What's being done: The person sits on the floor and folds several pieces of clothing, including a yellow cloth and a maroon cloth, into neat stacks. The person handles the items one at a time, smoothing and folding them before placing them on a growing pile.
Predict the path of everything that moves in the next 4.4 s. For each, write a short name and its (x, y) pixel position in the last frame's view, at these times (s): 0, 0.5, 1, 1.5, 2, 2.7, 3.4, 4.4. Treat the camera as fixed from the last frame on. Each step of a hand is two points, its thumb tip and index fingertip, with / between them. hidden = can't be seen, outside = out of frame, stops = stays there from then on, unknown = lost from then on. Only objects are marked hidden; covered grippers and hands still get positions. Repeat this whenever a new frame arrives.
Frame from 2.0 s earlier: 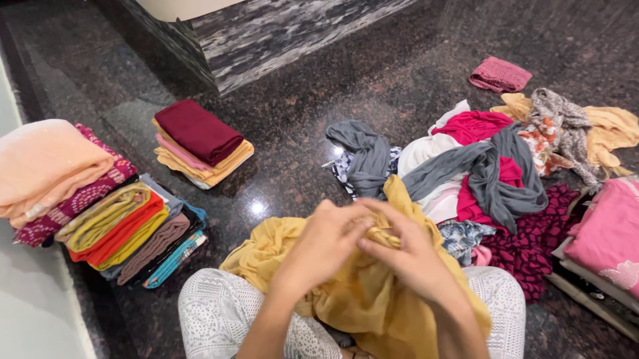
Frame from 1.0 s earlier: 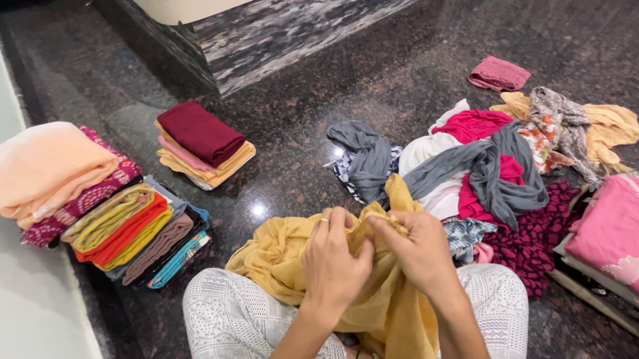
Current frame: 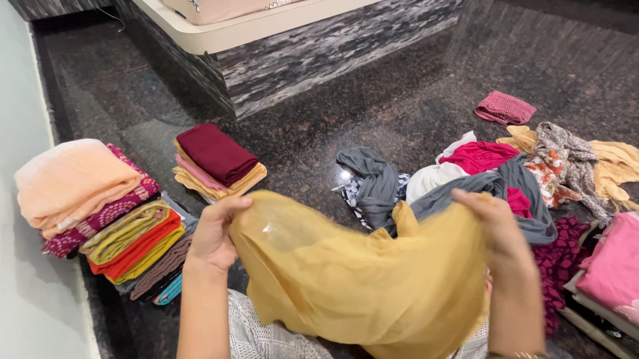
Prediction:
mustard yellow cloth: (364, 279) (359, 285) (365, 293) (376, 277) (360, 303) (361, 283) (348, 302) (346, 285)
left hand: (243, 202)/(254, 201) (296, 213)/(301, 222) (386, 258)/(387, 254) (322, 240)/(323, 246) (356, 235)/(357, 238) (334, 222)/(318, 240) (337, 230)/(335, 237) (209, 219)/(214, 215)
right hand: (465, 197)/(465, 207) (440, 194)/(452, 202) (426, 199)/(446, 214) (473, 195)/(485, 211) (395, 233)/(398, 226) (439, 218)/(440, 215) (376, 242)/(386, 243) (364, 265)/(362, 258)

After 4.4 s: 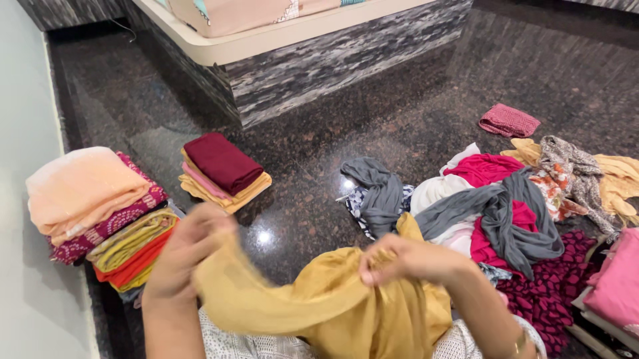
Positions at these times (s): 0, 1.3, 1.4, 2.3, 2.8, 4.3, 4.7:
mustard yellow cloth: (354, 299) (394, 258) (393, 259) (373, 267) (340, 276) (331, 293) (335, 287)
left hand: (220, 231)/(224, 227) (367, 278)/(369, 262) (366, 278)/(365, 261) (307, 234)/(314, 223) (245, 280)/(253, 260) (185, 278)/(184, 269) (216, 256)/(216, 247)
right hand: (370, 278)/(368, 271) (375, 280)/(377, 271) (374, 280)/(376, 270) (366, 306)/(361, 297) (314, 254)/(305, 238) (343, 257)/(343, 251) (387, 255)/(389, 251)

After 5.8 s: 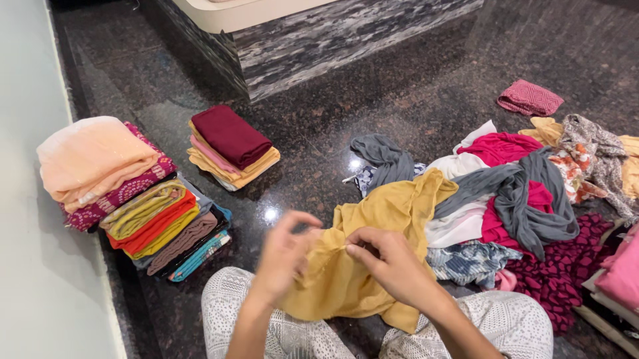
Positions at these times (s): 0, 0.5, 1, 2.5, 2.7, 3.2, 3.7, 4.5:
mustard yellow cloth: (369, 249) (364, 256) (335, 265) (329, 264) (329, 264) (328, 264) (317, 271) (342, 241)
left hand: (311, 240)/(312, 231) (301, 251)/(305, 246) (216, 241)/(217, 237) (210, 248)/(215, 245) (210, 248)/(215, 243) (209, 249)/(213, 244) (200, 234)/(202, 228) (204, 172)/(211, 168)
right hand: (352, 250)/(354, 248) (360, 259)/(361, 258) (362, 275)/(364, 268) (353, 287)/(341, 283) (351, 286)/(340, 278) (347, 289)/(335, 283) (423, 219)/(419, 217) (475, 191)/(472, 171)

